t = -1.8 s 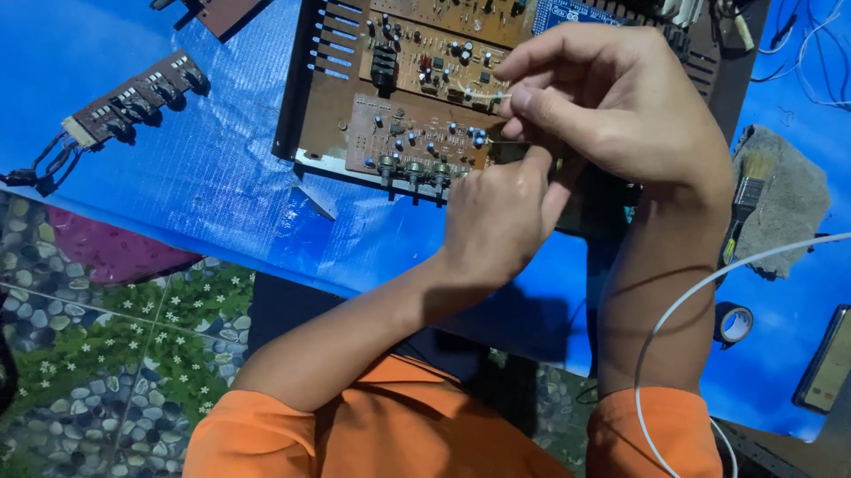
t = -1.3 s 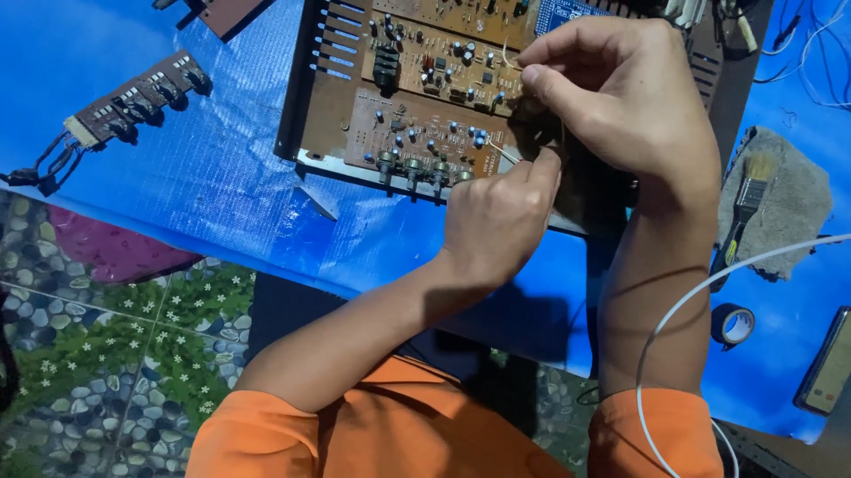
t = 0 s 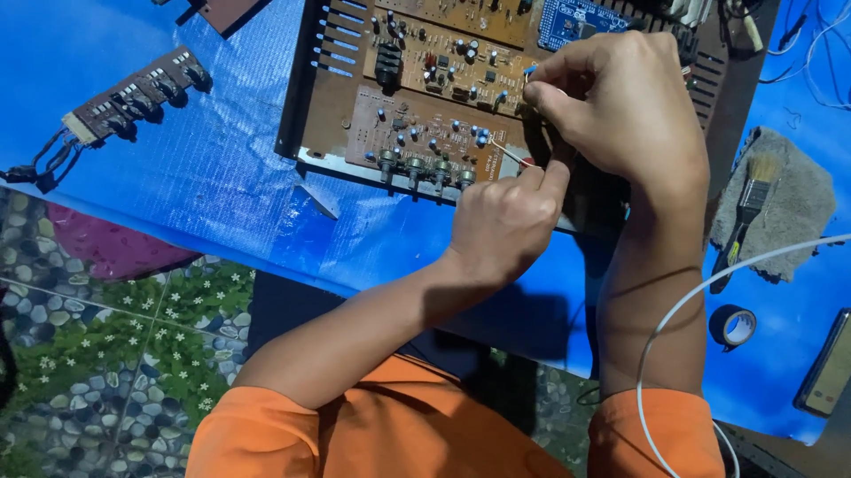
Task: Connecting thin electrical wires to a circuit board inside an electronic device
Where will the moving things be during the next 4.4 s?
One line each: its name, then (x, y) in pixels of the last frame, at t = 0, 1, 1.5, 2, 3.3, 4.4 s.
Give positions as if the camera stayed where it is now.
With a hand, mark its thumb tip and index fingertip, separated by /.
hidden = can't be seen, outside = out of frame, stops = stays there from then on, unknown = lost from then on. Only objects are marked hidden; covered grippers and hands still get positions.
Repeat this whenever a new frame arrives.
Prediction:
cream-white jumper wire: (521, 161) (575, 155) (575, 154) (575, 155) (526, 165) (581, 166)
left hand: (544, 181)/(544, 172) (549, 190)/(547, 163) (547, 189)/(546, 162) (546, 189)/(545, 164) (545, 188)/(539, 197) (547, 190)/(548, 159)
right hand: (541, 85)/(547, 64) (546, 56)/(547, 44) (544, 37)/(537, 23) (542, 34)/(535, 21) (549, 92)/(535, 77) (564, 83)/(553, 60)

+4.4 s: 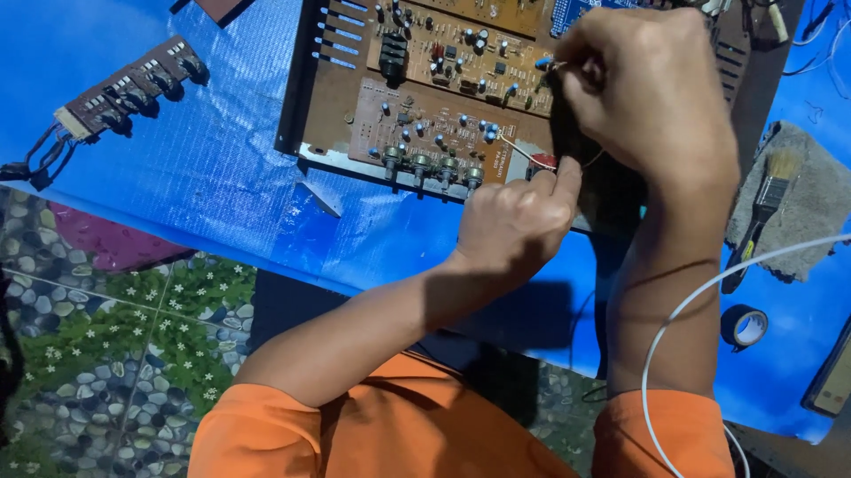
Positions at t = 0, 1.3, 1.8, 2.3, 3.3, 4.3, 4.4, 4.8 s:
right hand: (578, 70)/(566, 44) (594, 83)/(599, 61) (589, 100)/(596, 74) (587, 88)/(585, 62) (579, 78)/(580, 71) (579, 67)/(588, 68) (578, 65)/(587, 62) (573, 89)/(574, 67)

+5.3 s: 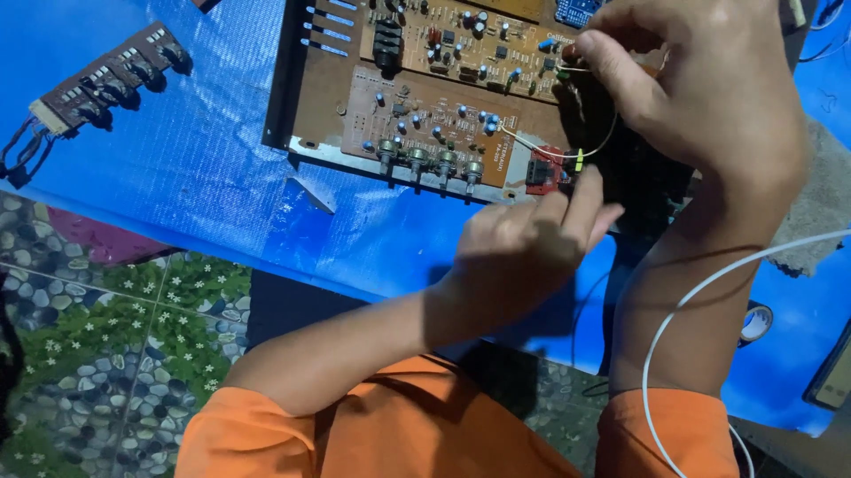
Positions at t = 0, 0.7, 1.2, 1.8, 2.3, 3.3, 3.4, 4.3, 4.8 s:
left hand: (607, 201)/(581, 165) (462, 348)/(441, 349) (311, 297)/(297, 338) (339, 242)/(290, 221) (343, 240)/(295, 212) (348, 249)/(313, 222) (344, 252)/(308, 225) (341, 260)/(303, 226) (387, 336)/(386, 314)
right hand: (593, 40)/(602, 18) (594, 58)/(603, 37) (593, 57)/(596, 34) (718, 35)/outside (713, 144)/(734, 89) (698, 270)/(713, 264) (684, 281)/(695, 276) (665, 288)/(669, 293) (664, 286)/(665, 288)

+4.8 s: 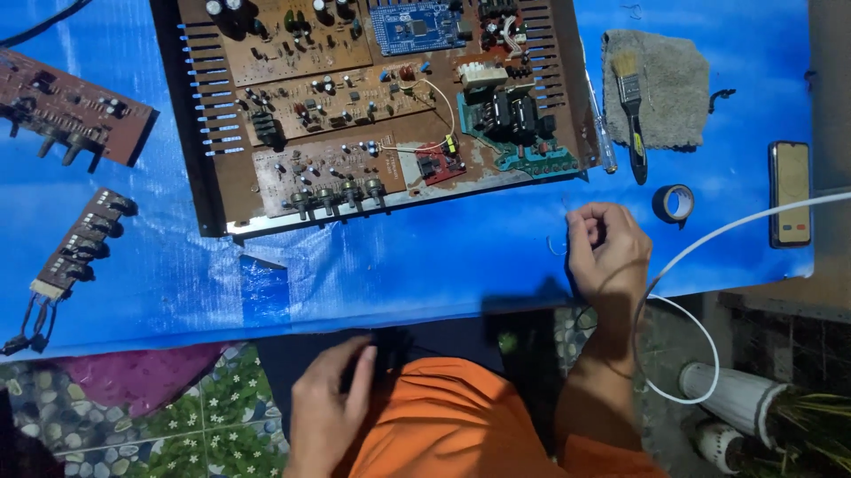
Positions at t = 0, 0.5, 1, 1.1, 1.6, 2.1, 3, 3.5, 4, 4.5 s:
short thin white wire: (558, 252) (428, 289) (444, 358) (444, 359) (434, 382) (415, 353) (383, 361) (382, 339) (354, 342) (376, 342)
left hand: (368, 358)/(363, 341) (414, 289)/(433, 285) (410, 307)/(423, 327) (415, 306)/(422, 332) (420, 333)/(410, 365) (407, 346)/(396, 368) (349, 321)/(367, 356) (349, 325)/(373, 362) (316, 336)/(346, 360) (337, 324)/(362, 359)
right hand: (576, 219)/(578, 220) (427, 298)/(425, 296) (426, 305)/(423, 299) (425, 310)/(422, 296) (434, 327)/(432, 330) (433, 316)/(436, 322) (407, 352)/(399, 353) (411, 324)/(410, 326) (413, 314)/(407, 309) (397, 310)/(386, 303)

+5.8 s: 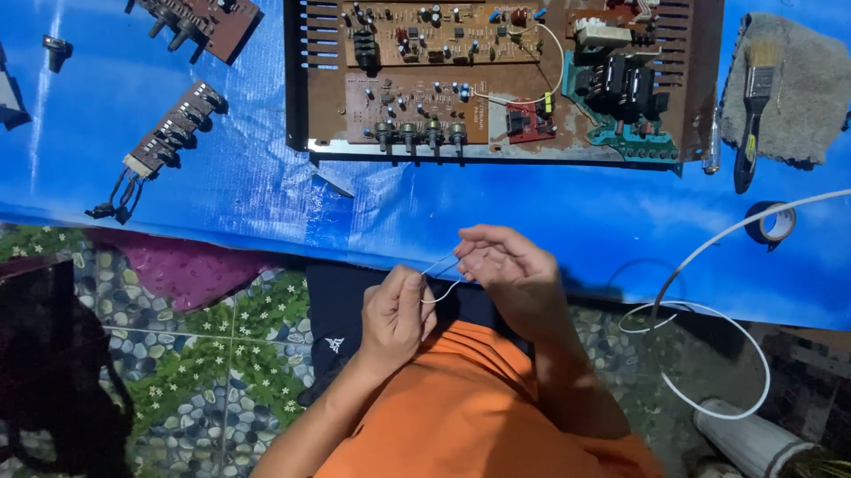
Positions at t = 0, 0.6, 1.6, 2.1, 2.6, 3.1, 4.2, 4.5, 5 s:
short thin white wire: (436, 299) (457, 312) (547, 243) (477, 278) (467, 274) (463, 275) (495, 231) (508, 220) (509, 216)
left hand: (409, 271)/(422, 313) (436, 277)/(438, 325) (450, 305)/(454, 333) (468, 290)/(451, 272) (453, 285)/(463, 264) (437, 290)/(455, 267) (456, 243)/(487, 220) (467, 237)/(498, 209) (464, 229)/(500, 203)
right hand: (471, 256)/(464, 232) (463, 274)/(459, 270) (572, 221)/(578, 212) (496, 247)/(509, 233) (502, 243)/(503, 233) (490, 246)/(489, 241) (536, 192)/(528, 194) (543, 179)/(536, 181) (540, 173)/(532, 174)

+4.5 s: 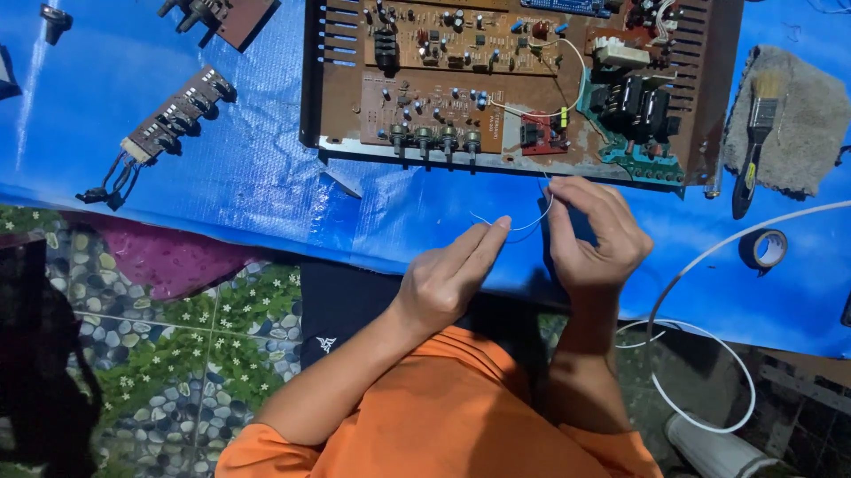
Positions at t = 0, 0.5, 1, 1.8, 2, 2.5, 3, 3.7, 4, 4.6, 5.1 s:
short thin white wire: (520, 228) (521, 225) (520, 220) (521, 216) (523, 215) (521, 213) (521, 212) (524, 211) (524, 209) (518, 210) (507, 200)
left hand: (481, 245)/(514, 218) (478, 236)/(517, 212) (475, 233)/(515, 210) (469, 221)/(513, 203) (468, 220)/(513, 200) (461, 221)/(510, 198) (459, 223)/(510, 197) (467, 230)/(511, 200) (470, 230)/(512, 199) (464, 224)/(512, 196) (484, 211)/(497, 186)
right hand: (555, 188)/(549, 190) (552, 182)/(545, 183) (549, 176)/(540, 178) (547, 172)/(538, 168) (547, 169)/(539, 167) (543, 168)/(539, 165) (536, 167)/(533, 163) (534, 162)/(536, 156) (535, 162)/(535, 157) (508, 195)/(516, 176) (506, 201)/(506, 198)

